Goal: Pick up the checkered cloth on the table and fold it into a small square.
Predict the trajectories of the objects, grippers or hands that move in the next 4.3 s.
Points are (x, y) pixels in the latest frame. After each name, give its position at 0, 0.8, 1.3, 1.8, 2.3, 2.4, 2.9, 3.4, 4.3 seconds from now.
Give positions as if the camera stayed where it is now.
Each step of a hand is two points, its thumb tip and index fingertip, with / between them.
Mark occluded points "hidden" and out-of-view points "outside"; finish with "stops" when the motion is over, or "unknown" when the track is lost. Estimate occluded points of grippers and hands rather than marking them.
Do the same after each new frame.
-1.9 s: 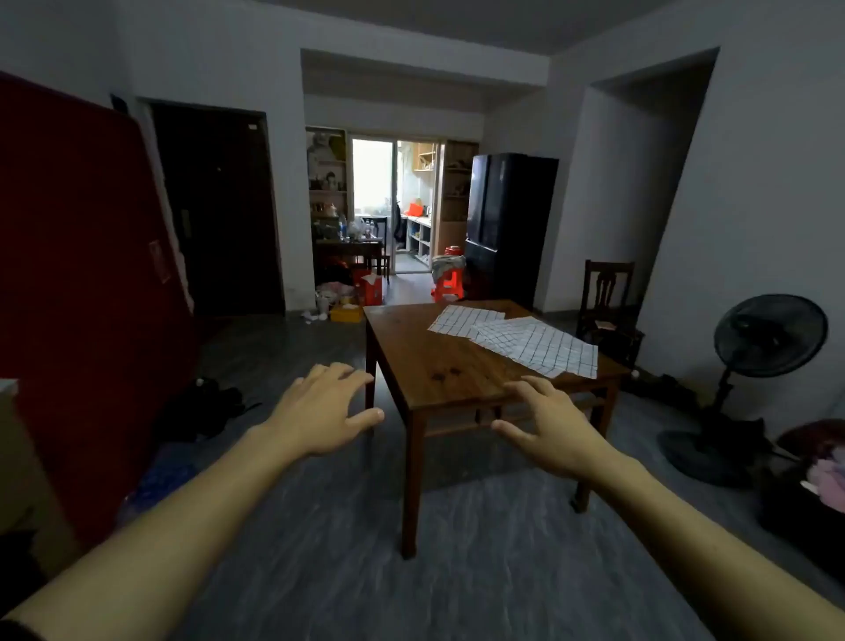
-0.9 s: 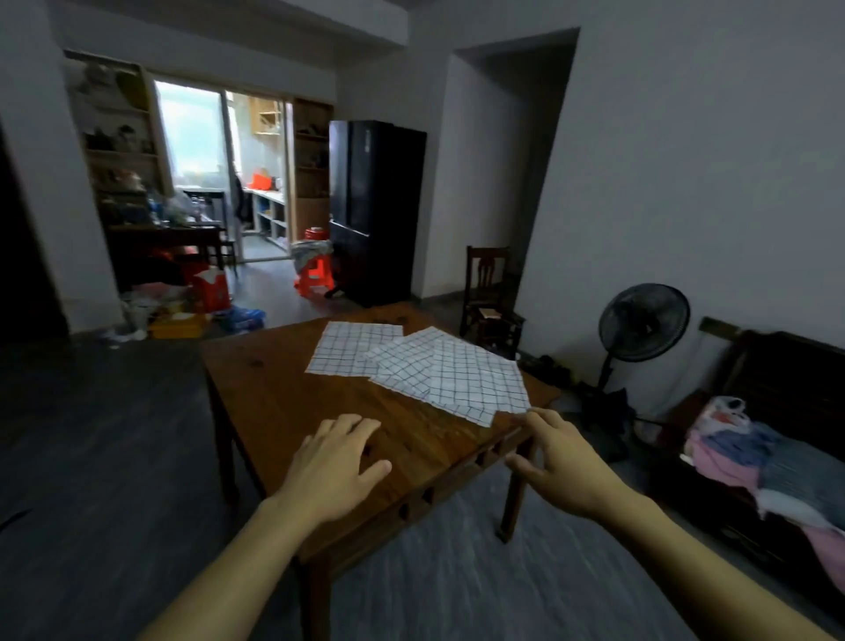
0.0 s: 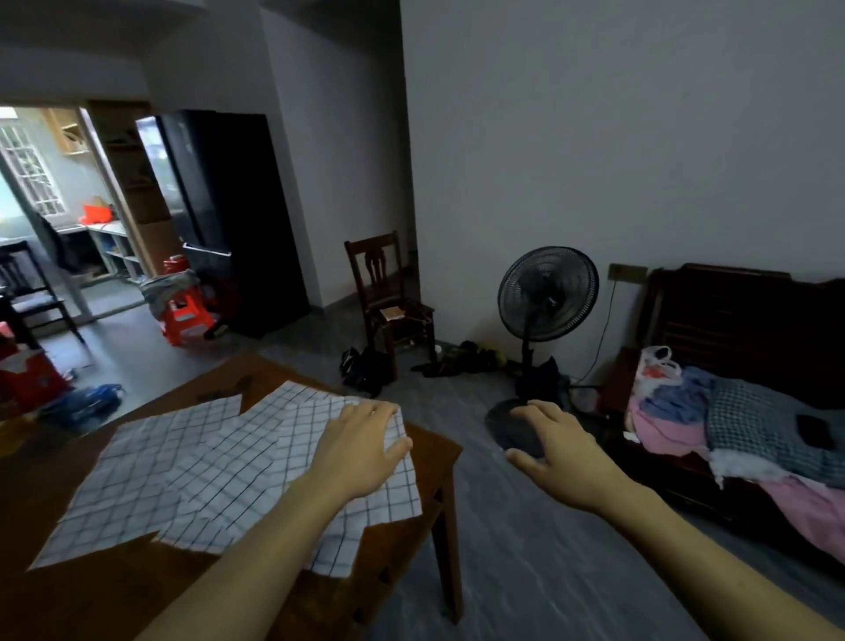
white checkered cloth: (330, 476) (330, 476) (330, 476) (330, 476) (330, 476) (330, 476) (330, 476) (330, 476) (340, 462)
left hand: (411, 436)/(396, 402) (477, 314)/(466, 306) (436, 300)/(421, 297) (361, 315)/(347, 319) (349, 346)/(333, 356) (358, 347)/(344, 358) (379, 374)/(367, 386) (377, 391)/(362, 402) (393, 397)/(381, 397)
right hand: (505, 448)/(511, 407) (522, 314)/(522, 298) (476, 287)/(470, 277) (395, 291)/(383, 287) (350, 309)/(333, 309) (349, 314)/(332, 315) (349, 352)/(337, 358) (346, 384)/(340, 393) (355, 393)/(342, 404)

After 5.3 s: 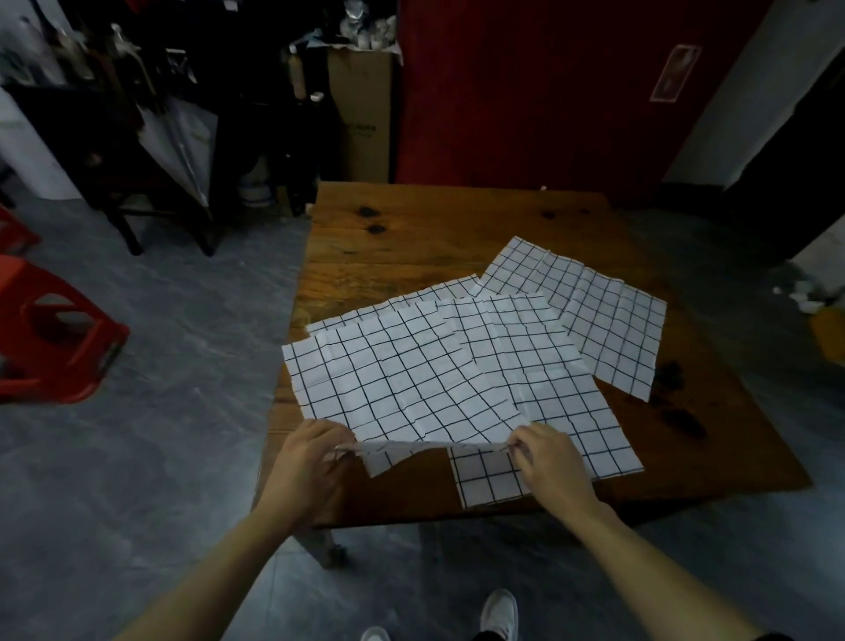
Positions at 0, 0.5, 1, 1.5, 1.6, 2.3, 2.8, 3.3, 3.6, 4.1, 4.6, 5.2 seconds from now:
white checkered cloth: (400, 386) (456, 412) (420, 392) (395, 361) (392, 360) (397, 363) (400, 369) (397, 371) (395, 371) (397, 362) (406, 318) (449, 340)
left hand: (351, 457)/(354, 445) (379, 454)/(380, 453) (327, 428)/(326, 438) (331, 356)/(332, 355) (330, 355)/(329, 357) (360, 405)/(368, 377) (362, 449)/(374, 409) (339, 443)/(352, 410) (318, 461)/(339, 419) (338, 427)/(345, 412) (396, 359)/(394, 352) (390, 327)/(390, 324)
right hand: (511, 450)/(509, 453) (555, 465)/(559, 465) (498, 379)/(500, 380) (475, 329)/(475, 328) (471, 328)/(469, 327) (420, 392)/(425, 363) (420, 431)/(426, 389) (473, 435)/(473, 397) (486, 429)/(467, 390) (427, 412)/(436, 387) (404, 362)/(403, 359) (500, 345)/(495, 337)

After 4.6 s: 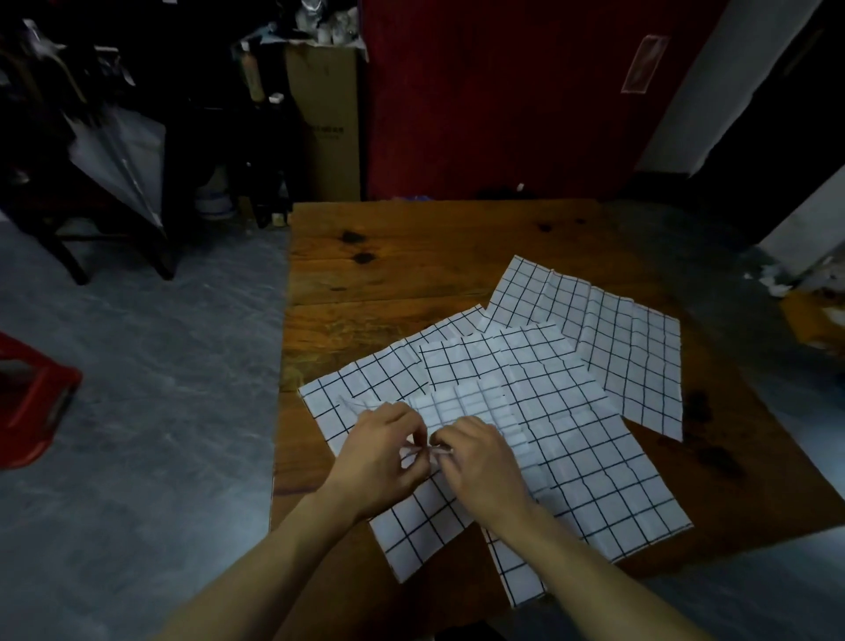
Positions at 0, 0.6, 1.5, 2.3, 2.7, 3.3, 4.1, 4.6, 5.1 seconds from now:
white checkered cloth: (446, 420) (498, 446) (607, 517) (489, 446) (483, 461) (473, 468) (466, 469) stops
left hand: (428, 454)/(423, 446) (415, 414)/(416, 411) (509, 420)/(521, 428) (425, 380)/(432, 376) (441, 467)/(436, 449) (394, 438)/(392, 422) (391, 433)/(399, 419) (457, 466)/(461, 425) (413, 458)/(406, 420)
right hand: (433, 451)/(431, 446) (552, 432)/(547, 423) (695, 424)/(702, 430) (546, 383)/(547, 383) (549, 449)/(535, 447) (512, 441)/(504, 418) (495, 459)/(493, 425) (466, 453)/(468, 425) (499, 455)/(502, 412)

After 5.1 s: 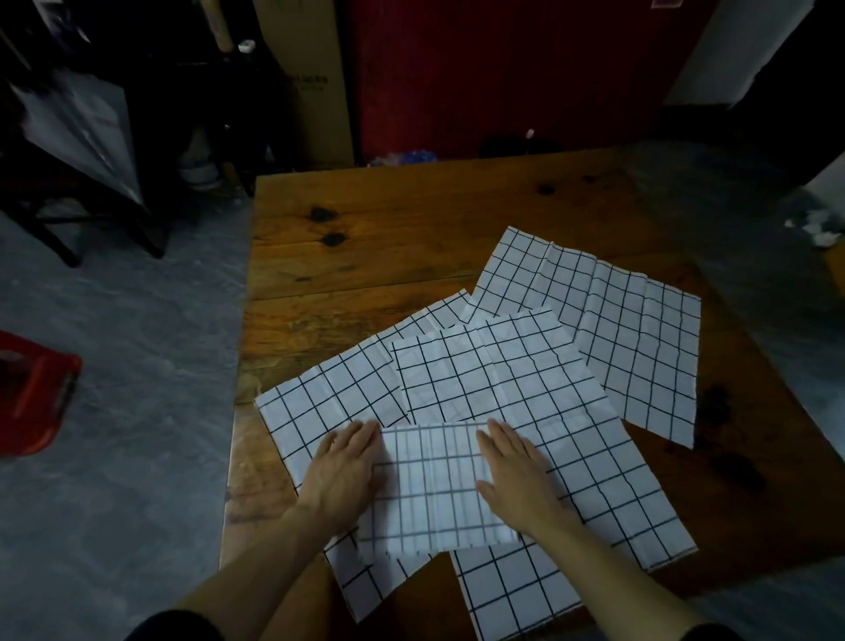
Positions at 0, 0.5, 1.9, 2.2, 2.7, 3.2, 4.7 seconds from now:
white checkered cloth: (434, 488) (435, 490) (453, 463) (447, 433) (466, 458) (471, 481) (470, 477)
left hand: (379, 477)/(373, 432) (407, 461)/(414, 416) (440, 411)/(436, 408) (421, 405)/(418, 409) (422, 442)/(427, 425) (437, 508)/(433, 470) (432, 487)/(428, 432)
right hand: (475, 473)/(480, 423) (455, 465)/(460, 410) (470, 413)/(476, 409) (506, 429)/(516, 436) (504, 407)/(507, 410) (505, 488)/(503, 470) (499, 474)/(487, 420)

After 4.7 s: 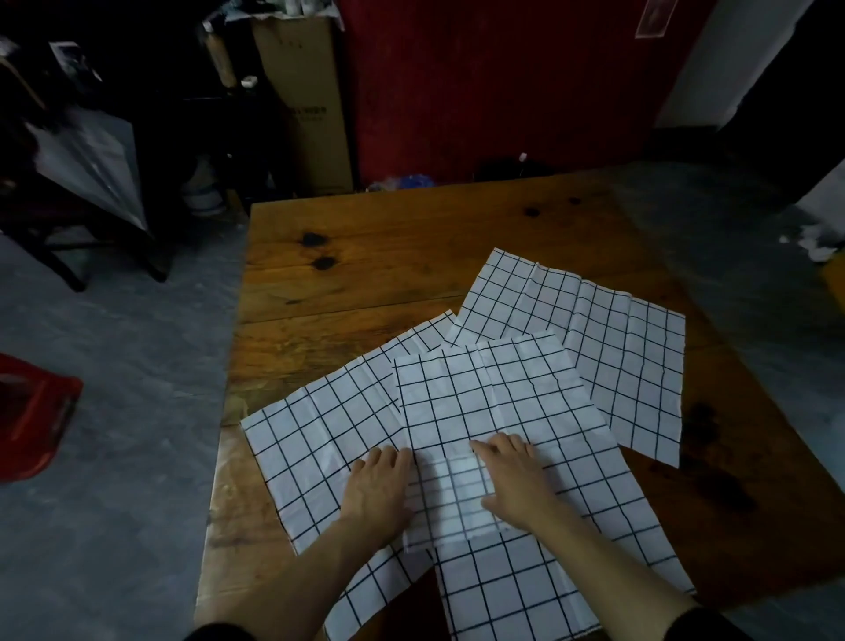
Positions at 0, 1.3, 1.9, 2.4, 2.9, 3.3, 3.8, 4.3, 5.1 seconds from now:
white checkered cloth: (452, 498) (598, 485) outside outside outside outside outside outside (710, 74)
left hand: (413, 508)/(410, 453) (528, 423)/(527, 421) outside outside outside outside outside outside (695, 73)/(704, 68)
right hand: (481, 495)/(470, 440) (655, 488)/(658, 491) outside outside outside outside outside outside (706, 63)/(714, 59)

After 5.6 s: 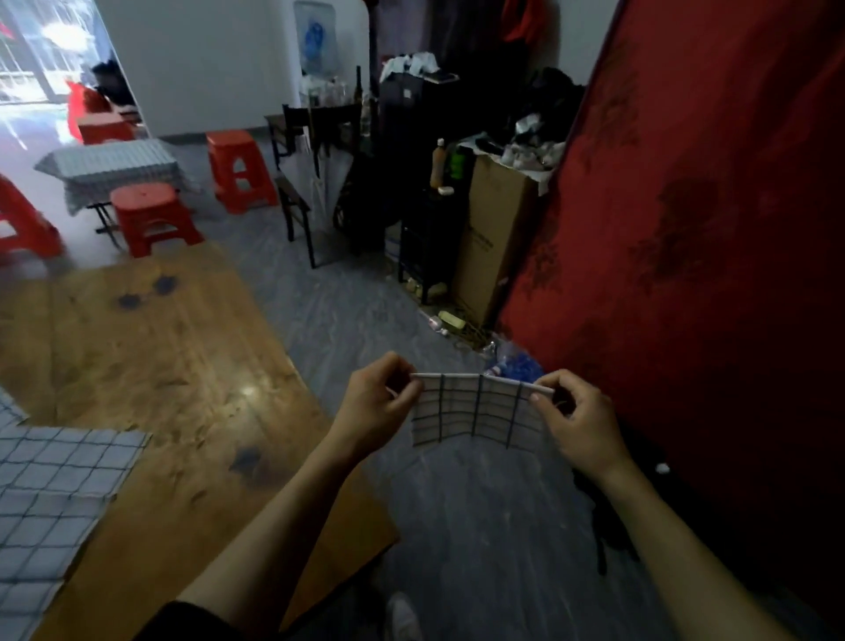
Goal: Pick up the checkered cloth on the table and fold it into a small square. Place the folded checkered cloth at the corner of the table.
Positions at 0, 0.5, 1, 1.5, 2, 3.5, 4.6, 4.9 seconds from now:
white checkered cloth: (478, 410) (435, 325) (381, 358) (303, 435) (288, 452) hidden hidden hidden
left hand: (418, 380)/(415, 382) (385, 320)/(382, 323) (332, 360)/(330, 359) (235, 447)/(236, 447) (220, 468)/(211, 466) (173, 198)/(164, 199) (72, 166)/(62, 170) outside
right hand: (531, 396)/(532, 396) (469, 307)/(471, 305) (395, 330)/(399, 330) (321, 395)/(327, 391) (300, 396)/(296, 394) (217, 172)/(209, 168) (107, 137)/(95, 135) (10, 140)/outside

